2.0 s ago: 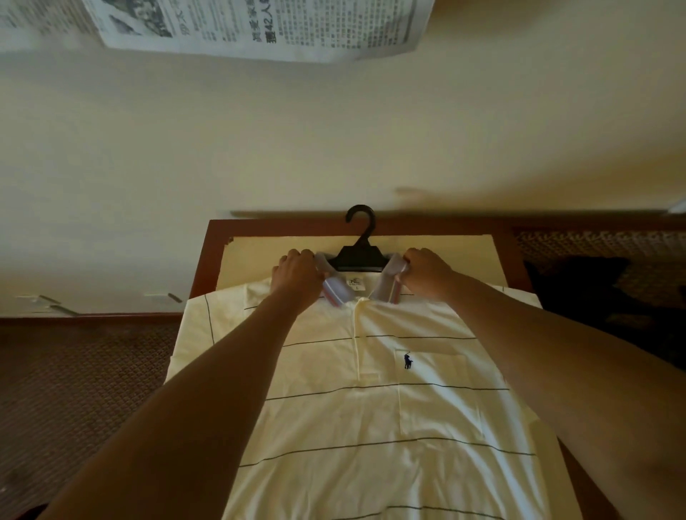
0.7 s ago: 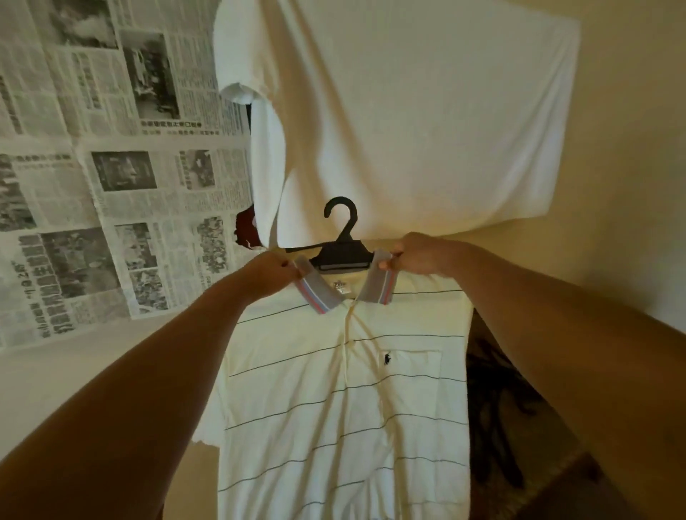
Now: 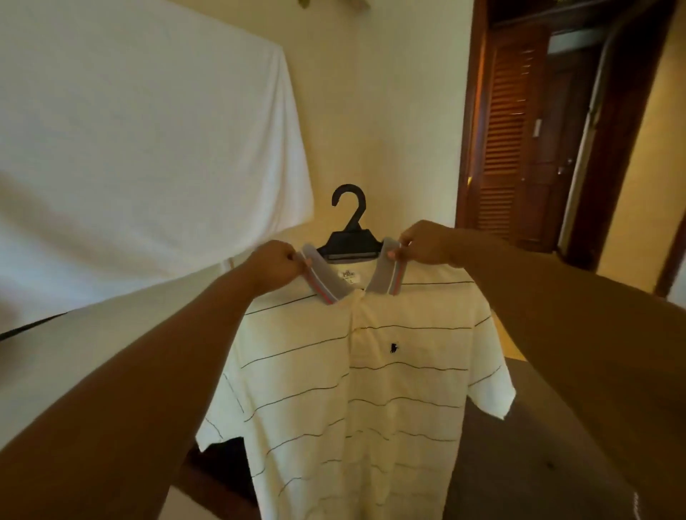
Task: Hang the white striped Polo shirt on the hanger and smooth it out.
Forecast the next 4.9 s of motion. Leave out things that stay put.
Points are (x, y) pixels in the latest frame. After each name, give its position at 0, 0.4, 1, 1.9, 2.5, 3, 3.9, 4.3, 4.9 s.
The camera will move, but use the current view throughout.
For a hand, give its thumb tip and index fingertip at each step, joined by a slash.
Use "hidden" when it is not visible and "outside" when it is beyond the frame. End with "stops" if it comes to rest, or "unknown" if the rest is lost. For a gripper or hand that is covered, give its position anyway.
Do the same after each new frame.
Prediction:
white striped polo shirt: (359, 397) (456, 326) (502, 266) (561, 224) (571, 202) (568, 188) (535, 179) (508, 171) (475, 152)
black plastic hanger: (350, 242) (460, 210) (517, 184) (571, 163) (580, 151) (574, 144) (536, 145) (510, 140) (482, 125)
left hand: (309, 259)/(297, 274) (430, 220)/(421, 227) (494, 191)/(489, 193) (552, 168)/(551, 169) (565, 156)/(562, 157) (563, 148)/(559, 149) (528, 149)/(524, 150) (505, 143)/(502, 144) (478, 127)/(474, 127)
right hand: (389, 254)/(400, 259) (487, 219)/(491, 226) (535, 192)/(542, 197) (585, 167)/(586, 169) (592, 155)/(593, 156) (584, 147)/(584, 147) (543, 147)/(544, 147) (515, 142)/(516, 142) (485, 128)/(486, 128)

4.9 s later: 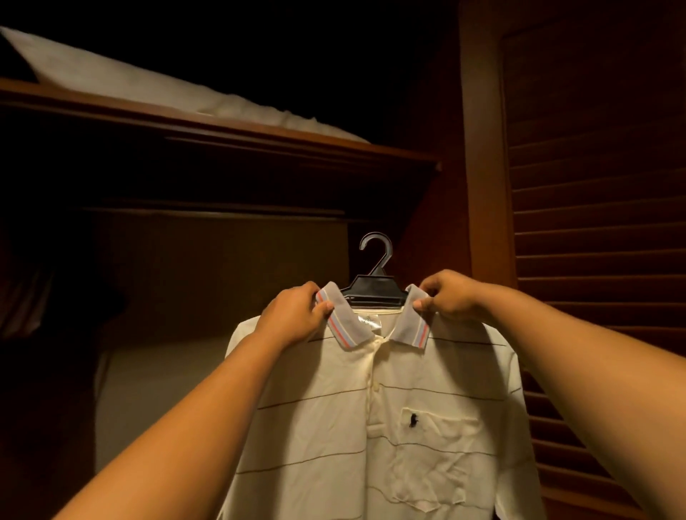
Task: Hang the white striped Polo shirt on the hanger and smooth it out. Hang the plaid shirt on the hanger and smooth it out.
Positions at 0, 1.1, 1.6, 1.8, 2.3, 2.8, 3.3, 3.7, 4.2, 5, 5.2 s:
white striped polo shirt: (375, 429) (391, 306) (390, 302) (391, 304) (393, 312) (388, 321) (400, 371) (400, 371) hidden hidden hidden
black plastic hanger: (374, 288) (377, 234) (372, 238) (371, 240) (372, 246) (369, 248) hidden hidden hidden hidden hidden
left hand: (331, 300)/(319, 296) (358, 242)/(359, 243) unknown
right hand: (411, 304)/(417, 308) (400, 239)/(400, 235) (390, 241)/(393, 236) (389, 242)/(393, 236) (388, 246)/(390, 240) (390, 244)/(391, 242) (394, 308)/(393, 313) outside unknown

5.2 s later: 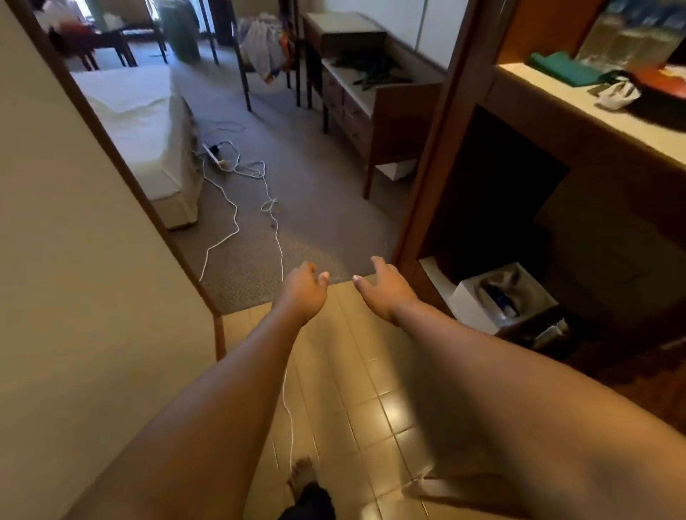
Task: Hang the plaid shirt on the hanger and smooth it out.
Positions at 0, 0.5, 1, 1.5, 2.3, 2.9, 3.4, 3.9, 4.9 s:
black plastic hanger: hidden hidden (372, 81) (372, 81) (372, 81) (372, 78) (372, 78) (358, 42) outside
left hand: (323, 272)/(313, 270) (318, 146)/(311, 147) (333, 84)/(328, 89) (343, 46)/(341, 50) (359, 38)/(358, 42) (368, 74)/(363, 78) (365, 74)/(363, 77) (346, 39)/(346, 42) (314, 1)/(314, 3)
right hand: (354, 274)/(373, 256) (340, 149)/(357, 142) (346, 84)/(359, 83) (352, 43)/(364, 45) (371, 33)/(378, 37) (380, 67)/(382, 67) (383, 73)/(381, 71) (367, 43)/(369, 44) (330, 7)/(332, 8)

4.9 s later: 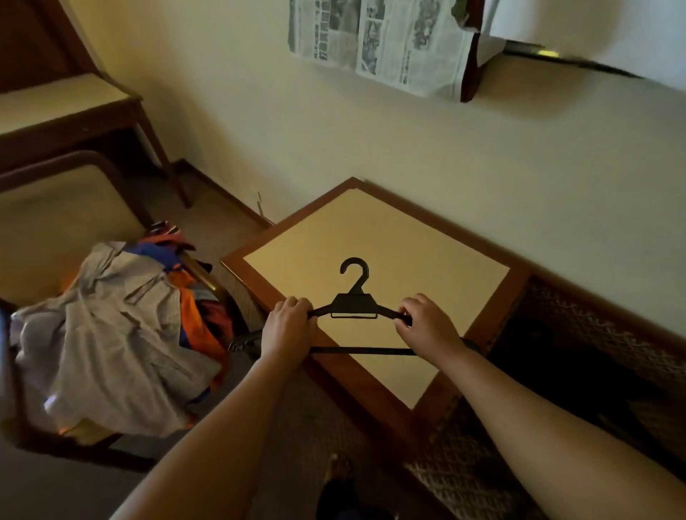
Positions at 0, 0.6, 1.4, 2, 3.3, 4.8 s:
black plastic hanger: (354, 311) (371, 243) (402, 231) (410, 231) stops
plaid shirt: (113, 341) (113, 341) (113, 341) (113, 341) (113, 341) (110, 316)
left hand: (314, 310)/(311, 306) (339, 227)/(341, 228) (368, 211)/(375, 213) (381, 209)/(387, 210) (183, 239)/(175, 237) (28, 301)/(36, 307)
right hand: (396, 317)/(401, 318) (394, 251)/(397, 253) (424, 238)/(429, 238) (431, 239)/(435, 239) (196, 227)/(209, 218) (98, 255)/(109, 256)

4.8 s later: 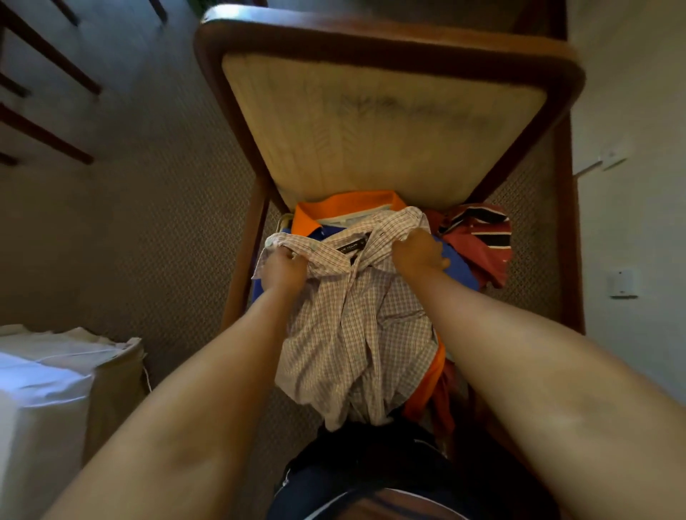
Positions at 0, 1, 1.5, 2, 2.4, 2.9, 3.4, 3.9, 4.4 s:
plaid shirt: (354, 316) outside outside outside outside outside outside outside outside
left hand: (298, 257)/(300, 266) (588, 435)/(569, 414) outside outside outside outside outside outside outside
right hand: (401, 240)/(408, 237) outside unknown

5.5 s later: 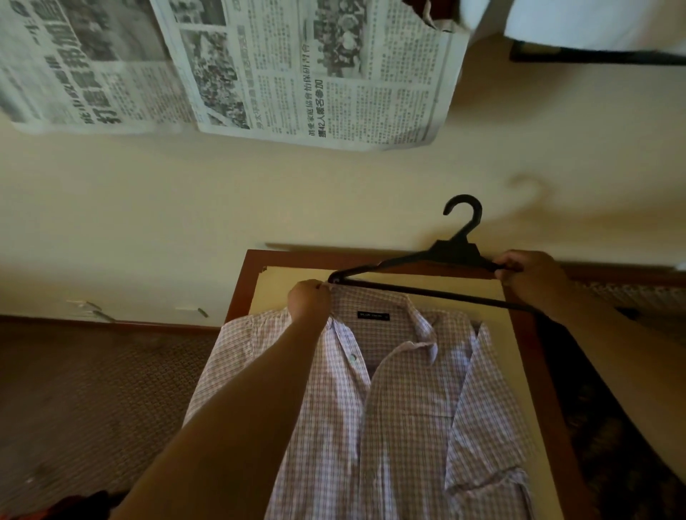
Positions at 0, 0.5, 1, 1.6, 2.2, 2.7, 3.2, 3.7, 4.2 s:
black plastic hanger: (454, 257) (419, 274) (359, 289) (363, 293) (349, 307) (360, 298) (367, 298) stops
plaid shirt: (370, 413) (367, 408) (367, 407) (368, 410) (373, 422) (380, 416) (363, 406) (360, 426) (369, 419)
left hand: (319, 287)/(329, 302) (323, 284)/(333, 291) (337, 283)/(340, 284) (387, 318)/(399, 310) (361, 342)/(371, 330) (378, 336)/(384, 328) (347, 333)/(349, 308) (339, 360)/(349, 340) (368, 358)/(365, 355)
right hand: (498, 271)/(489, 267) (461, 279)/(454, 278) (392, 290)/(392, 285) (435, 334)/(433, 342) (441, 328)/(437, 328) (425, 308)/(429, 321) (373, 309)/(376, 308) (358, 370)/(379, 364) (393, 359)/(387, 362)

